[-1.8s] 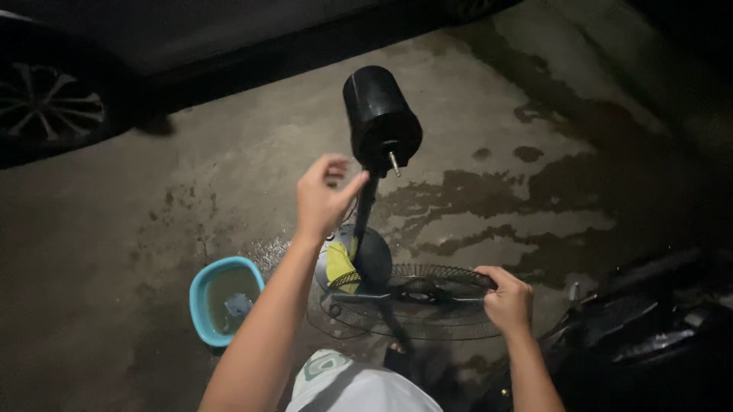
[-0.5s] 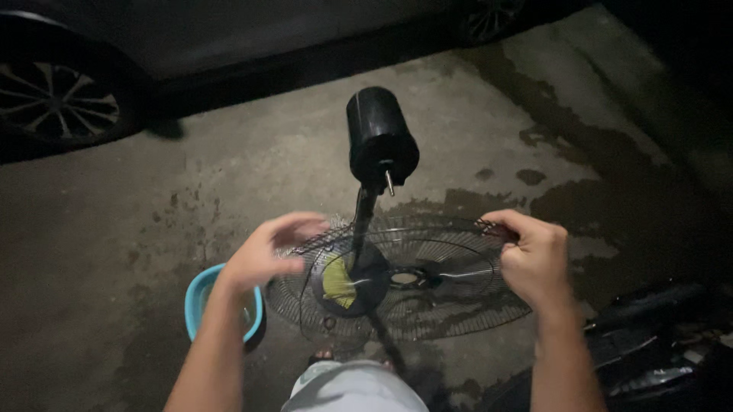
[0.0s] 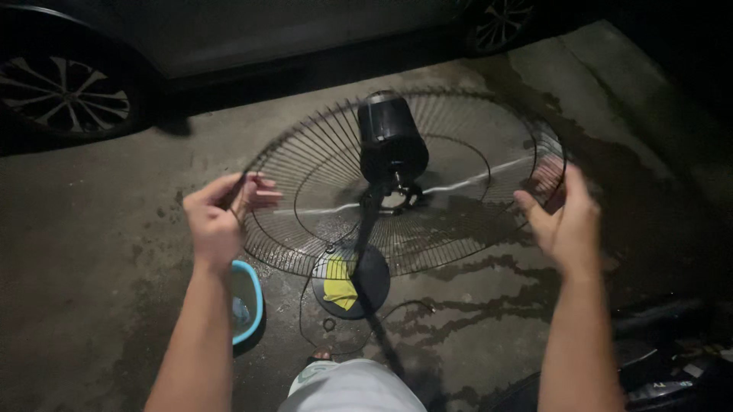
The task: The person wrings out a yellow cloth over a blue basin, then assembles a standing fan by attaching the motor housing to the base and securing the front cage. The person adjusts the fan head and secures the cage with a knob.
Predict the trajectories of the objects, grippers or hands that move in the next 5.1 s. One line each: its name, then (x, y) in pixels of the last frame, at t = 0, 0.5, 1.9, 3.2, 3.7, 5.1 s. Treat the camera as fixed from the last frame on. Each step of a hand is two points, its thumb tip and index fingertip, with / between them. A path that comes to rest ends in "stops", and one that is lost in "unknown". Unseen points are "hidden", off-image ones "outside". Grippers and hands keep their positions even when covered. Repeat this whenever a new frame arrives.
black wire fan grille: (396, 192) (402, 176) (408, 169) (407, 162) (409, 166) (402, 163)
left hand: (253, 179)/(263, 174) (266, 160)/(273, 158) (302, 149)/(297, 143) (304, 132)/(294, 123) (392, 202)/(372, 187) (406, 186)/(402, 195)
right hand: (521, 189)/(547, 160) (543, 178)/(545, 170) (506, 199)/(505, 196) (499, 187)/(502, 185) (499, 190)/(508, 187) (405, 173)/(424, 177)

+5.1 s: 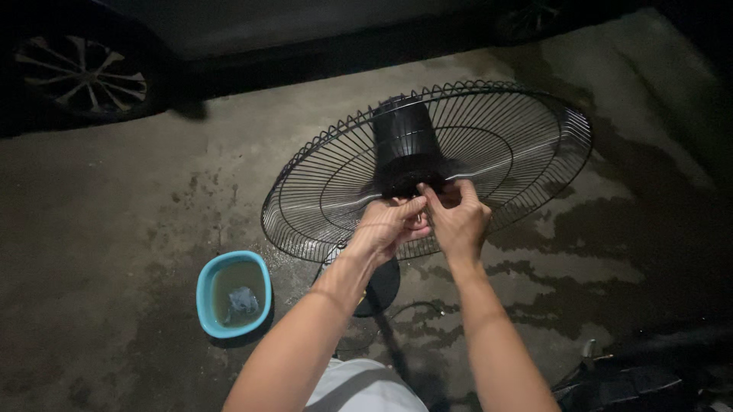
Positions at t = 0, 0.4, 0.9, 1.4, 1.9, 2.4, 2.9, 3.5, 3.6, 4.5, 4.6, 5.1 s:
black wire fan grille: (420, 175) (422, 173) (422, 170) (423, 174) (428, 171) (425, 165) (421, 160) (421, 166) (421, 168) (425, 164) stops
left hand: (423, 198)/(418, 207) (420, 209)/(424, 208) (423, 213)/(428, 206) (398, 237)/(378, 204) (306, 185)/(309, 186) (307, 177)/(311, 181) (304, 171)/(287, 168) (298, 179)/(292, 180) (297, 179)/(292, 181) (405, 207)/(415, 168) (409, 209)/(415, 168) (405, 199)/(411, 164)
right hand: (423, 185)/(442, 189) (408, 183)/(457, 181) (396, 180)/(459, 168) (518, 174)/(540, 179) (542, 190)/(541, 190) (545, 185)/(543, 185) (542, 184)/(540, 182) (438, 202)/(433, 203) (438, 187)/(414, 209) (423, 174)/(411, 195) stops

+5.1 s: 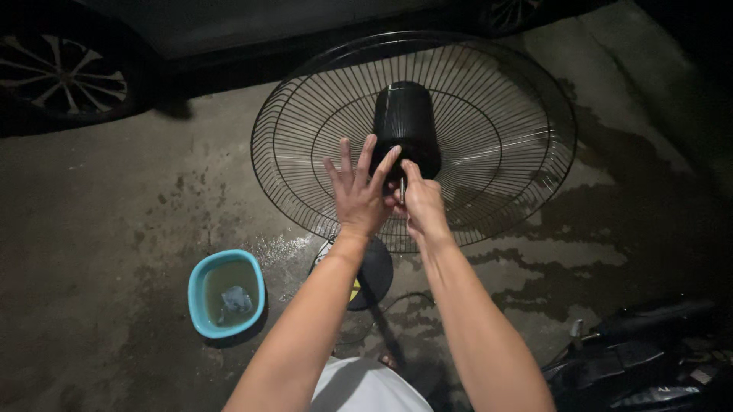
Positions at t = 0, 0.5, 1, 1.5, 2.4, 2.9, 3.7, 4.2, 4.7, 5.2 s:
black wire fan grille: (410, 148) (406, 143) (404, 144) (408, 145) (429, 144) stops
left hand: (392, 185)/(396, 148) (412, 183)/(383, 136) (409, 185)/(381, 143) (400, 194)/(383, 149) (342, 288)/(347, 270) (323, 333)/(323, 303) (318, 328)/(318, 310) (310, 323)/(310, 307) stops
right hand: (408, 160)/(396, 183) (421, 174)/(403, 190) (423, 202)/(414, 205) (425, 205)/(417, 208) (416, 264)/(411, 269) (391, 310)/(393, 306) (350, 321)/(353, 317) (339, 326)/(343, 312) (345, 325)/(338, 314) (336, 329)/(338, 313)

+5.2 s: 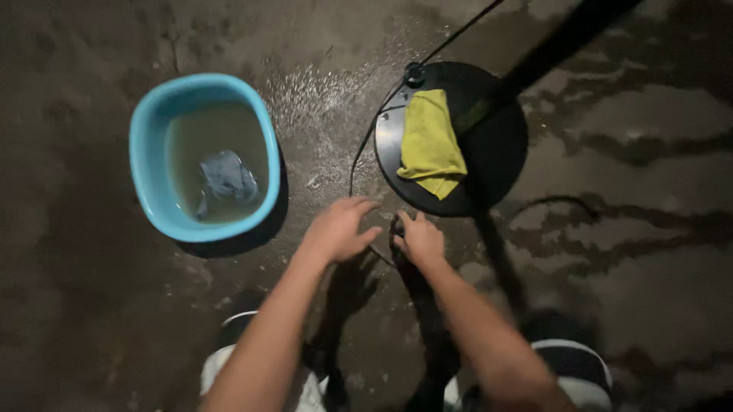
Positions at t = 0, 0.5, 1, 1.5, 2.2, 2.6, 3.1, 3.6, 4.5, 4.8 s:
black plastic locking ring nut: (399, 228) (631, 263) hidden hidden hidden hidden hidden hidden hidden hidden
left hand: (377, 231)/(376, 202) (509, 234)/(503, 220) unknown
right hand: (395, 240)/(400, 215) (542, 277)/(602, 198) unknown

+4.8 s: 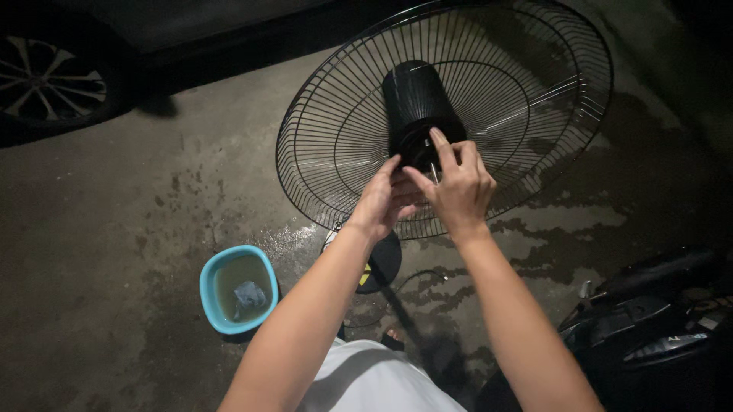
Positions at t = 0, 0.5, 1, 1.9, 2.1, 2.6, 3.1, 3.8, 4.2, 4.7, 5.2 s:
right hand: (409, 171)/(436, 130) (425, 186)/(451, 140) (413, 183)/(450, 148) (422, 190)/(442, 145) (427, 173)/(452, 159) (419, 186)/(435, 142) (417, 186)/(435, 148) (404, 174)/(453, 141) (411, 179)/(455, 148) (408, 186)/(455, 149) (419, 190)/(436, 153)

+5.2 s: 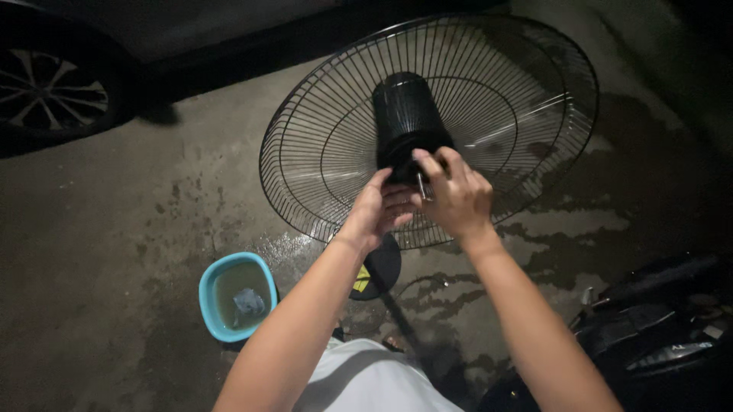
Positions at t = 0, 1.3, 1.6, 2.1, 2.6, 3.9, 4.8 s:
right hand: (410, 195)/(425, 158) (398, 193)/(441, 158) (400, 181)/(439, 152) (397, 187)/(440, 149) (399, 185)/(431, 152) (401, 186)/(440, 166) (430, 189)/(402, 148)

